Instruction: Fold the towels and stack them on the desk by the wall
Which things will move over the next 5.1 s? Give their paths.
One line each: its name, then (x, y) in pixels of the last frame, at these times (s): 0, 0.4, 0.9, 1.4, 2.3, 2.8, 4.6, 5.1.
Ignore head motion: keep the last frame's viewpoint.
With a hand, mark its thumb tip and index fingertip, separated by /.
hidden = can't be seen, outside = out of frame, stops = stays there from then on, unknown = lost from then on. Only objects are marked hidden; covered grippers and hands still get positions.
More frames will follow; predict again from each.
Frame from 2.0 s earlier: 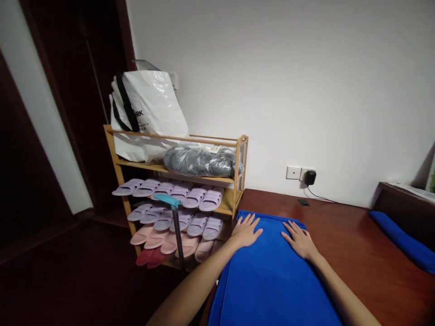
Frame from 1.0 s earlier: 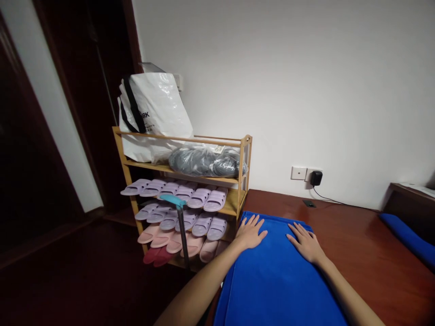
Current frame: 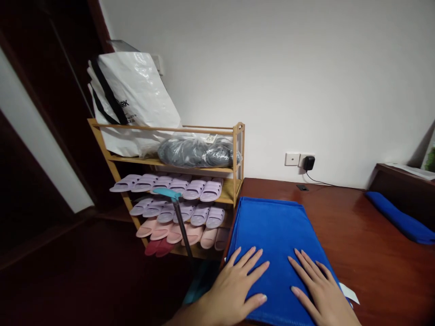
blue towel: (276, 244) (276, 244) (277, 237) (277, 238) (276, 238) (274, 221) (271, 200) (272, 203)
left hand: (264, 304)/(273, 264) (257, 295)/(265, 263) (254, 279)/(263, 254) (253, 279)/(263, 254) (254, 277)/(263, 253) (256, 250)/(262, 232) (251, 217)/(257, 205) (252, 218)/(257, 206)
right hand: (296, 294)/(290, 260) (300, 299)/(294, 263) (297, 284)/(292, 254) unknown

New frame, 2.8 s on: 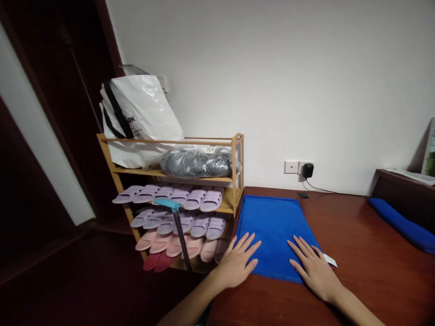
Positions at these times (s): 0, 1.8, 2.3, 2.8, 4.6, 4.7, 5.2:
blue towel: (275, 231) (272, 209) (273, 211) (270, 208) stops
blue towel: (402, 225) (402, 225) (402, 225) (409, 253) hidden (301, 302) (277, 287)
left hand: (256, 262)/(262, 243) (252, 227)/(257, 214) (252, 228)/(257, 215) (253, 227)/(256, 214) (261, 248)/(272, 233) (269, 268)/(278, 257) (315, 318)/(306, 303)

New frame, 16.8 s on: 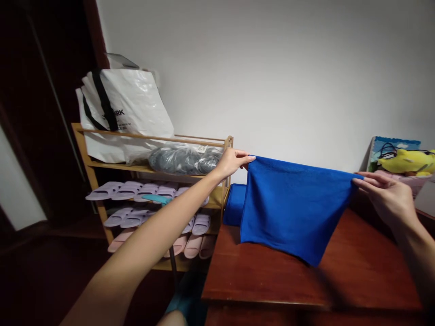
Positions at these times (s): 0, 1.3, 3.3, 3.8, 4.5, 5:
blue towel: (294, 206) (282, 262) (266, 255) (266, 253) (263, 253) (263, 258)
left hand: (257, 158)/(254, 162) (231, 193)/(227, 203) (227, 289)/(234, 288) (221, 274)/(228, 273) (244, 280)/(251, 253) (240, 279)/(248, 256)
right hand: (356, 179)/(357, 173) (328, 212)/(327, 214) unknown

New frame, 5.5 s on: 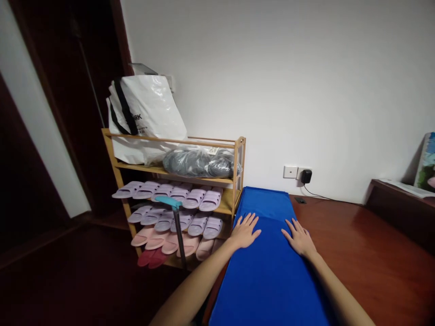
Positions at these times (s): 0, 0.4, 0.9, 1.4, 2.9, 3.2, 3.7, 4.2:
blue towel: (266, 204) (266, 204) (269, 242) (271, 246) hidden hidden hidden hidden
blue towel: (272, 270) (275, 282) (276, 320) (285, 321) (282, 253) (274, 258) (273, 265) (273, 265)
left hand: (261, 229)/(259, 217) (263, 241)/(260, 225) (259, 300)/(261, 267) (249, 278)/(250, 262) (241, 179)/(241, 183) (244, 193)/(245, 195) (258, 220)/(255, 211) (260, 229)/(261, 219)
right hand: (283, 230)/(287, 220) (287, 239)/(290, 227) (299, 297)/(301, 267) (338, 312)/(341, 308) (331, 193)/(329, 194) (304, 202)/(305, 207) (281, 223)/(283, 214) (282, 238)/(287, 222)

